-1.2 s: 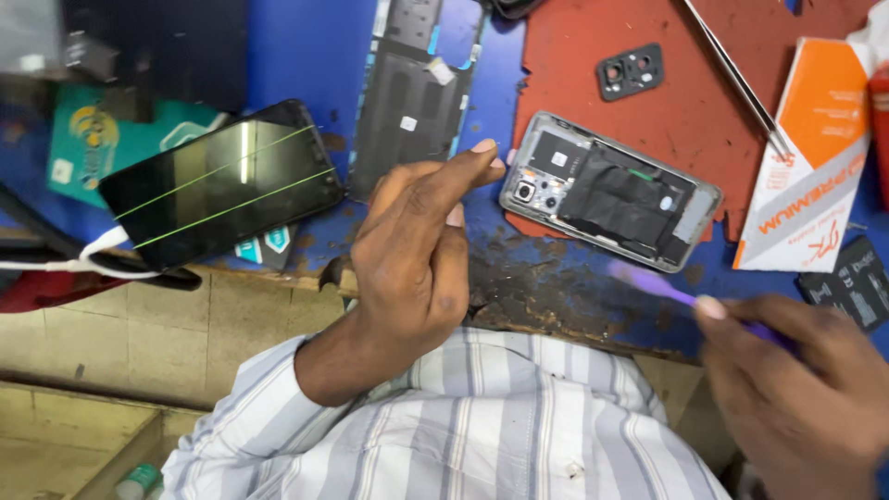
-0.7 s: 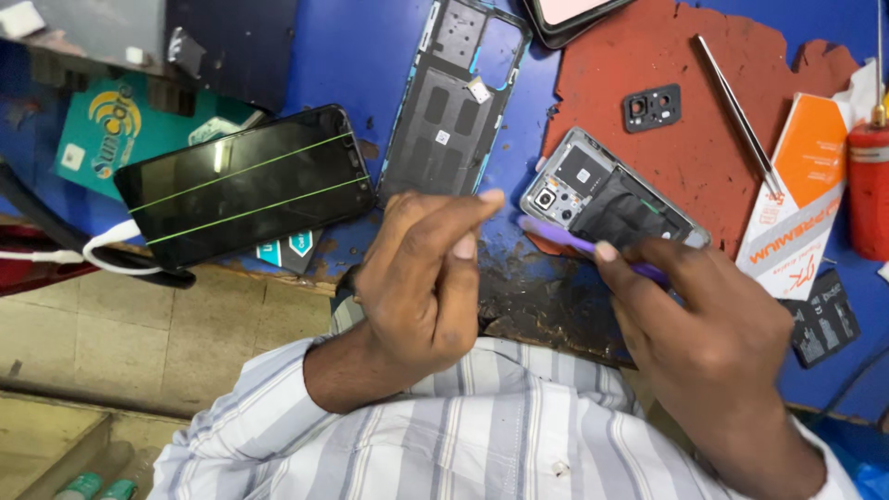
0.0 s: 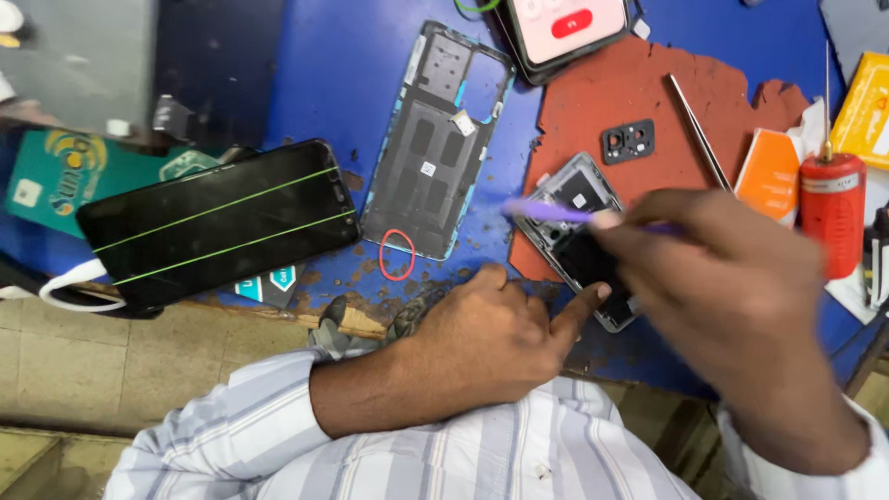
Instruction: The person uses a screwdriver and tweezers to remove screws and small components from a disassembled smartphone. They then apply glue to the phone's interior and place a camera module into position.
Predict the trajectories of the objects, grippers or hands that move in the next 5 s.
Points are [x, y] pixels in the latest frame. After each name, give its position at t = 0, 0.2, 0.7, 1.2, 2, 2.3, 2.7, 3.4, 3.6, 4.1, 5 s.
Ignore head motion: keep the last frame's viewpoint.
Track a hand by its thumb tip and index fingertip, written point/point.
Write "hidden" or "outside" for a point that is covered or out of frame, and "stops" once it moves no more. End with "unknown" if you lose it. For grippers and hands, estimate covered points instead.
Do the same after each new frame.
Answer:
purple toothbrush: [606, 221] [676, 172] [632, 217] [773, 261] [750, 253] stops
disassembled smartphone body: [589, 244] [591, 245] [584, 248] [620, 247] stops
camera lens cover module: [628, 142] [628, 142] [628, 142] [628, 142] [628, 142] [654, 147] [637, 203] [607, 303] [580, 321] [556, 383] [558, 243]
left hand: [541, 343]/[591, 286] [544, 343]/[596, 287] [538, 345]/[600, 288] [531, 310]/[579, 274] [510, 281]/[561, 222] [512, 284]/[554, 227] [503, 281]/[544, 237] [617, 367]/[637, 298] [634, 391]/[646, 333] [576, 423]/[625, 417] [516, 297]/[553, 255]
right hand: [640, 209]/[643, 200] [672, 180]/[675, 173] [665, 241]/[670, 224] [778, 280]/[799, 270] [681, 190]/[718, 161] [671, 167]/[713, 115] [705, 344]/[747, 320] [640, 361]/[736, 331] [616, 381]/[694, 353] [611, 409]/[589, 389] [575, 285]/[589, 254]

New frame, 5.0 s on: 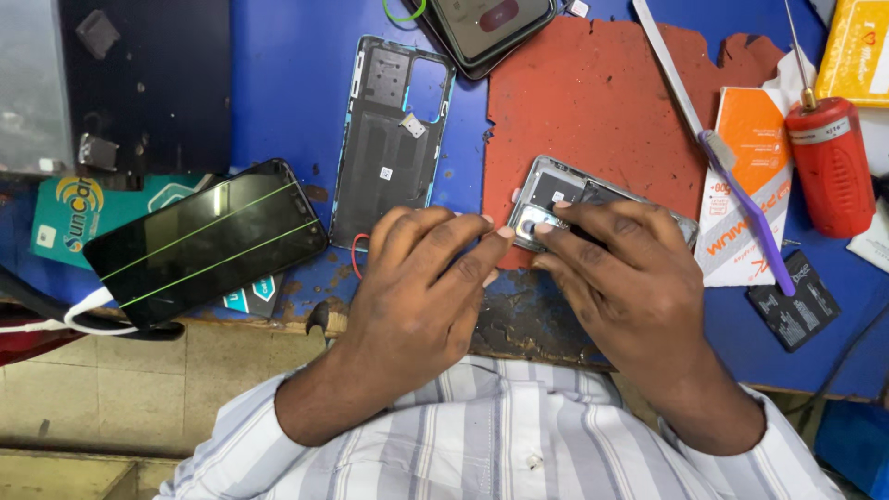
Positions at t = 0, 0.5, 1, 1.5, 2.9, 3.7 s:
left hand: [481, 278]/[504, 231] [489, 281]/[530, 228] [506, 279]/[529, 235] [507, 277]/[529, 236] [494, 283]/[526, 237] [493, 286]/[529, 239]
right hand: [542, 262]/[546, 227] [569, 267]/[559, 231] [582, 271]/[566, 232] [574, 267]/[561, 232] [576, 275]/[562, 239] [582, 276]/[576, 243]

